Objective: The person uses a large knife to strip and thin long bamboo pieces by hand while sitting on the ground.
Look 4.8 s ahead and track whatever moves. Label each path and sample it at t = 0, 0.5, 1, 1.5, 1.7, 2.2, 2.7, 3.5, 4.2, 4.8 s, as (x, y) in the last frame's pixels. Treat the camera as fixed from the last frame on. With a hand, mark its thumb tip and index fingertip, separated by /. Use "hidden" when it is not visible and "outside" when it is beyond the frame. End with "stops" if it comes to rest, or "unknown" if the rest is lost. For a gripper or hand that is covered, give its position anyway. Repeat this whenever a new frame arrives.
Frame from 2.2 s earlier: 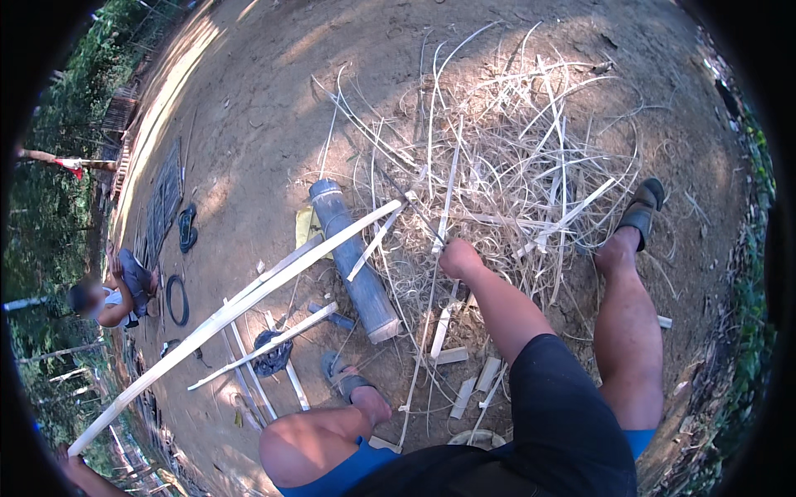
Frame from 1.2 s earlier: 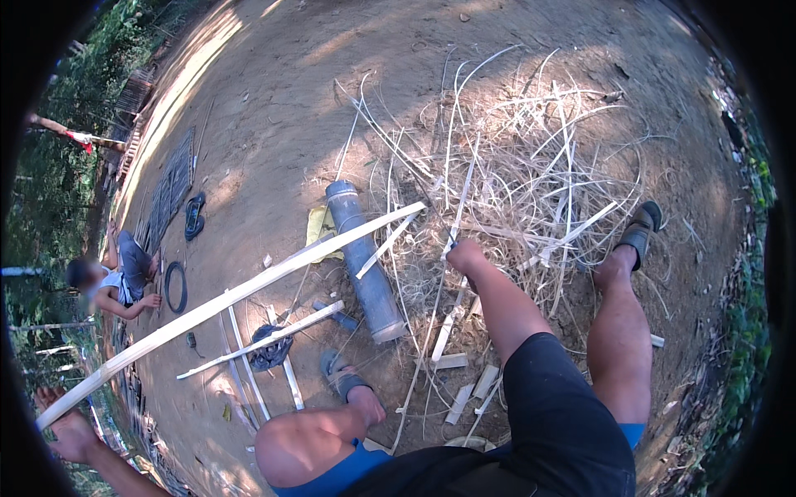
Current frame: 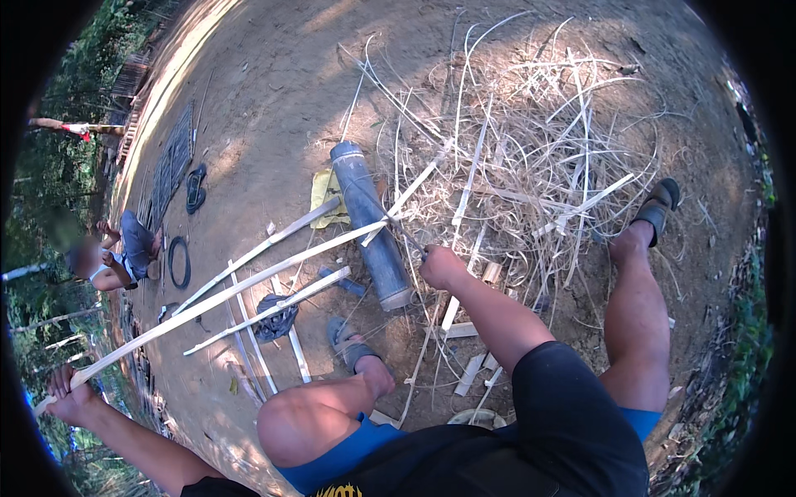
large knife: (405, 236) (439, 233) (437, 242) (418, 256) (442, 240) (471, 245) (456, 265) (484, 305) (275, 430) (289, 412)
long bamboo strip: (211, 302) (226, 296) (225, 306) (227, 307) (220, 317) (223, 310) (197, 379) (179, 488) outside outside
right hand: (430, 265)/(432, 258) (455, 274)/(459, 269) (458, 282)/(460, 279) (450, 292)/(454, 284) (464, 280)/(468, 275) (478, 294)/(483, 292) (467, 302)/(473, 305) (488, 342)/(494, 346) (379, 452)/(374, 435) (393, 422)/(388, 407)

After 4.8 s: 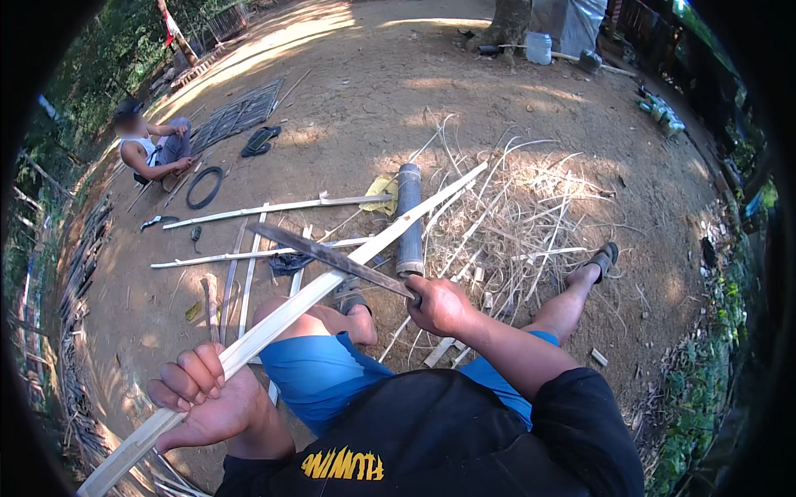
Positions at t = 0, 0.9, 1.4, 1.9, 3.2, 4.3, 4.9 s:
large knife: (346, 263) (455, 267) (460, 266) (471, 276) (440, 261) (309, 249) (239, 286)
long bamboo strip: (305, 298) (301, 274) (274, 283) (243, 282) (258, 267) (217, 327) (265, 325)
left hand: (165, 463)/(193, 411) (138, 424)/(166, 376) (130, 410)/(157, 364) (118, 368)/(137, 338) (129, 361)/(135, 305) (138, 405)/(153, 376) (160, 429)/(171, 398)
right hand: (430, 288)/(428, 278) (456, 314)/(461, 314) (457, 317)/(461, 315) (462, 320)/(465, 320) (441, 319)/(447, 314) (369, 331)/(374, 308) (336, 351)/(340, 327)

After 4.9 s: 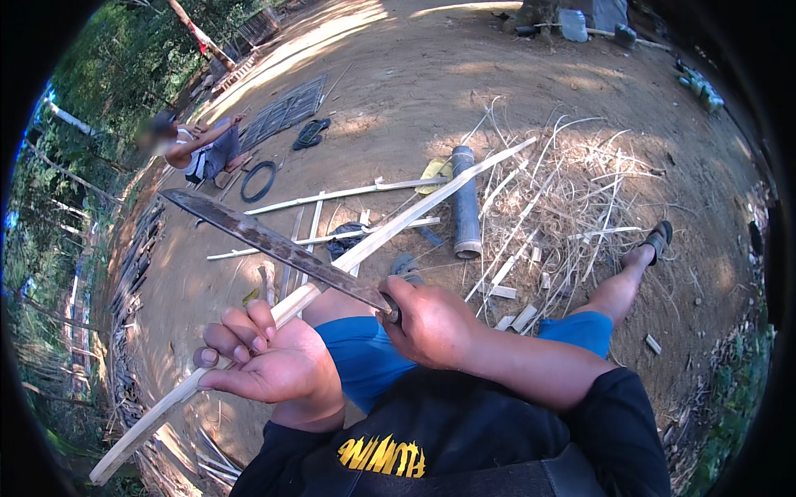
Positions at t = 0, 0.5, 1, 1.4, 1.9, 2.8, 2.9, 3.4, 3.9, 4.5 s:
large knife: (292, 255) (434, 196) (429, 197) (459, 184) (456, 173) (531, 178) (525, 168) (296, 267) (367, 237) (455, 195)
long bamboo strip: (317, 285) (357, 255) (369, 241) (374, 230) (380, 209) (358, 182) (358, 182) (357, 244) (368, 272) (380, 245)
left hand: (200, 386)/(215, 355) (198, 389)/(219, 358) (191, 390)/(224, 361) (184, 376)/(217, 351) (161, 355)/(192, 333) (110, 279)/(148, 263) (118, 283)/(154, 268) (176, 396)/(215, 359) (196, 422)/(238, 385) (187, 410)/(229, 375)
right hand: (388, 318)/(392, 294) (470, 264)/(473, 255) (475, 260)/(477, 250) (491, 242)/(492, 233) (487, 226)/(487, 220) (528, 209)/(530, 210) (517, 209)/(519, 208) (419, 310)/(418, 283) (458, 295)/(457, 283) (478, 267)/(478, 257)

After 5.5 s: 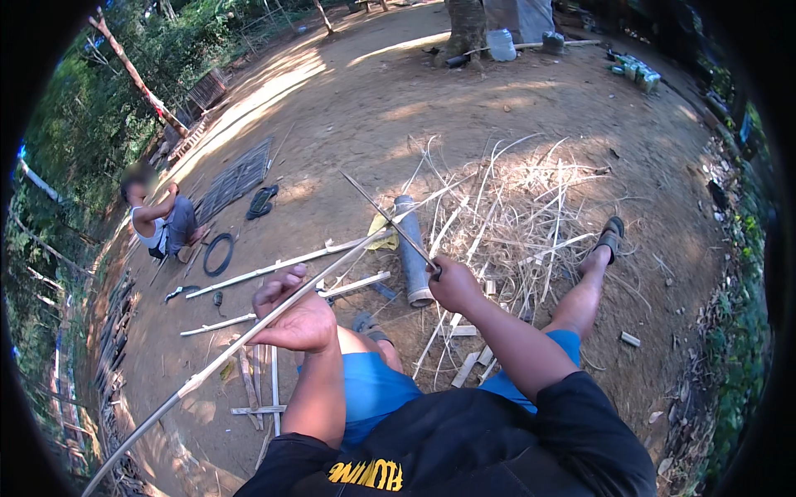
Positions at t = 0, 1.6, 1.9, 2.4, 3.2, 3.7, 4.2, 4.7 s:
large knife: (398, 227) (411, 217) (370, 225) (382, 202) (413, 199) (438, 194) (445, 193) (463, 195)
long bamboo strip: (298, 293) (321, 238) (316, 236) (311, 226) (305, 232) (300, 239) (294, 239) (304, 246)
left hand: (240, 353)/(256, 290) (158, 327)/(189, 304) (133, 308)/(170, 289) (102, 278)/(138, 259) (80, 273)/(103, 258) (79, 270)/(97, 260) (80, 258)/(93, 259) (84, 254)/(98, 254)
right hand: (438, 278)/(436, 271) (446, 257)/(442, 253) (434, 256)/(430, 251) (435, 233)/(429, 233) (446, 226)/(441, 227) (458, 216)/(455, 219) (467, 215)/(465, 215) (479, 216)/(477, 215)

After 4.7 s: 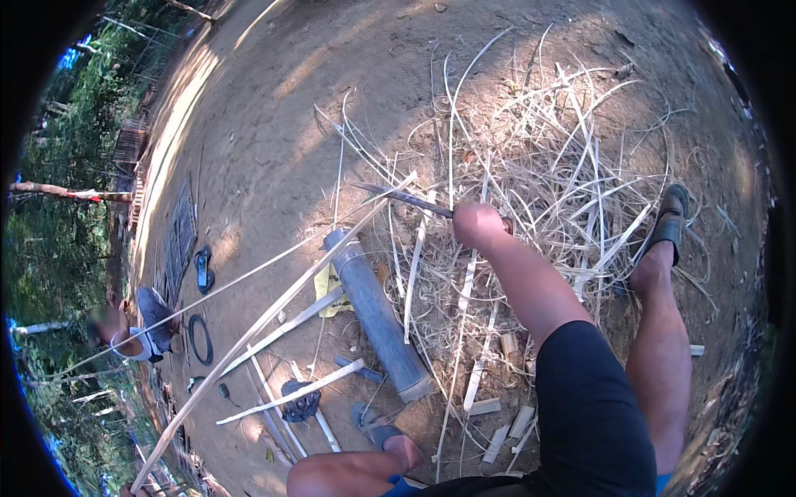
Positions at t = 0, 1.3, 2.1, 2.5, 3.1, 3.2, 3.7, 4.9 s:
large knife: (417, 201) (500, 231) outside outside outside outside (321, 472) (262, 396)
long bamboo strip: (259, 324) (221, 374) outside outside outside outside outside (255, 425)
right hand: (454, 230)/(452, 226) (510, 268)/(512, 265) outside outside outside outside outside/(395, 488) (354, 415)/(352, 400)

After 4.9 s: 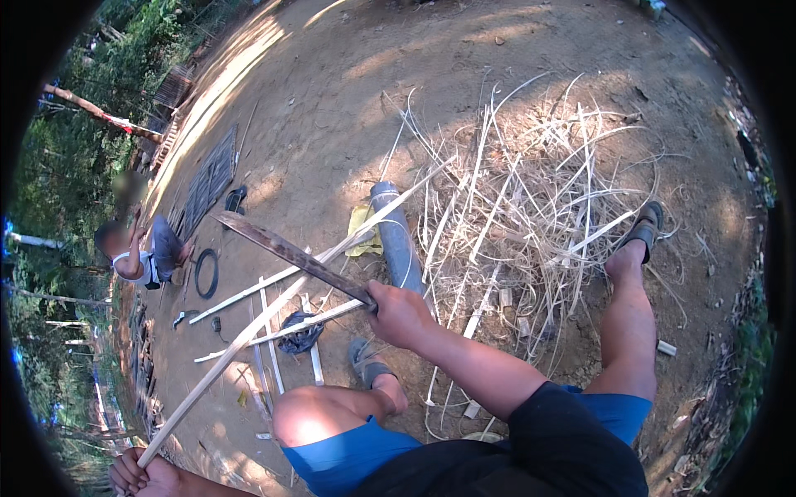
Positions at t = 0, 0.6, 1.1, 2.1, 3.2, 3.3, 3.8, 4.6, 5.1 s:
large knife: (308, 263) (380, 203) (320, 241) (454, 211) (421, 258) (366, 254) (418, 252) (345, 270) (408, 244)
long bamboo strip: (284, 298) (278, 279) (279, 278) (276, 271) (285, 333) (291, 324) (298, 318) (293, 318) (290, 309)
left hand: outside/(129, 487) (90, 473)/(98, 458) (91, 470)/(99, 456) (139, 394)/(148, 334) unknown
right hand: (383, 297)/(384, 285) (423, 247)/(423, 241) (394, 264)/(392, 263) (457, 246)/(459, 243) (427, 300)/(427, 287) (414, 309)/(414, 296) (419, 302)/(419, 292) (410, 316)/(412, 301) (427, 299)/(431, 290)

